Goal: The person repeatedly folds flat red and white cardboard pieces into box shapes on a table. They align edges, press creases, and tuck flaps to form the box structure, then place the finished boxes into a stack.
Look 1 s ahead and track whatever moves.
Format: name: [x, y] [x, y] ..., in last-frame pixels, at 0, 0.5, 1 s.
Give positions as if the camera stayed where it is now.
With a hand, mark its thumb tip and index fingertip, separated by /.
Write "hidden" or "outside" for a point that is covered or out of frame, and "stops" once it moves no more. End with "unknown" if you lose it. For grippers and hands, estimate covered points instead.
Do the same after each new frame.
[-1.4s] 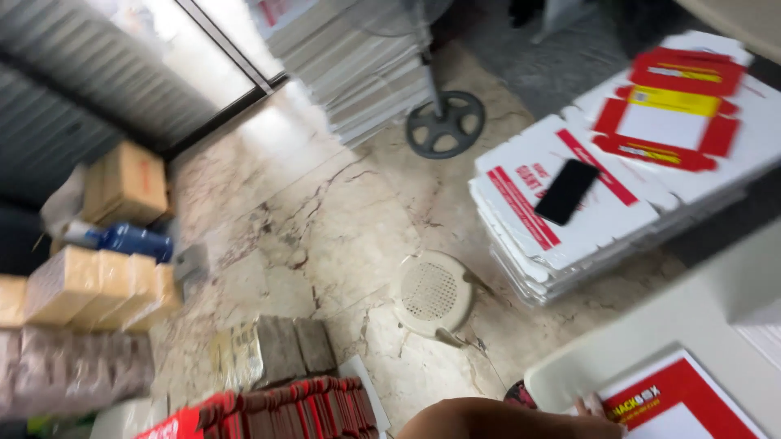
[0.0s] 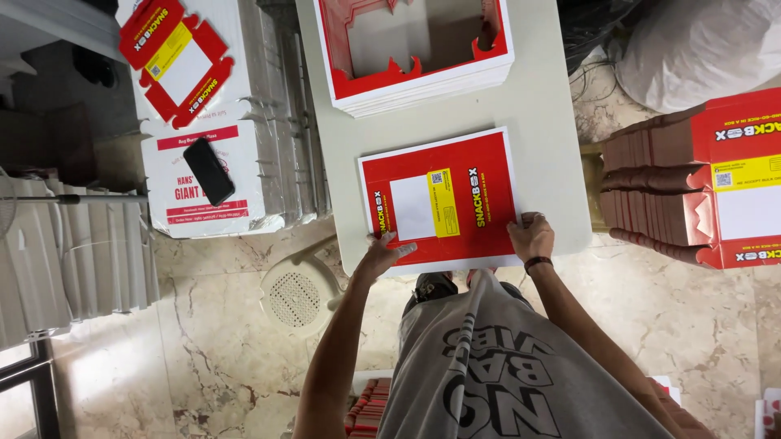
left hand: [421, 248]/[400, 233] [400, 247]/[385, 234] [372, 247]/[363, 233]
right hand: [507, 228]/[519, 222] [493, 225]/[501, 217] [470, 234]/[492, 211]

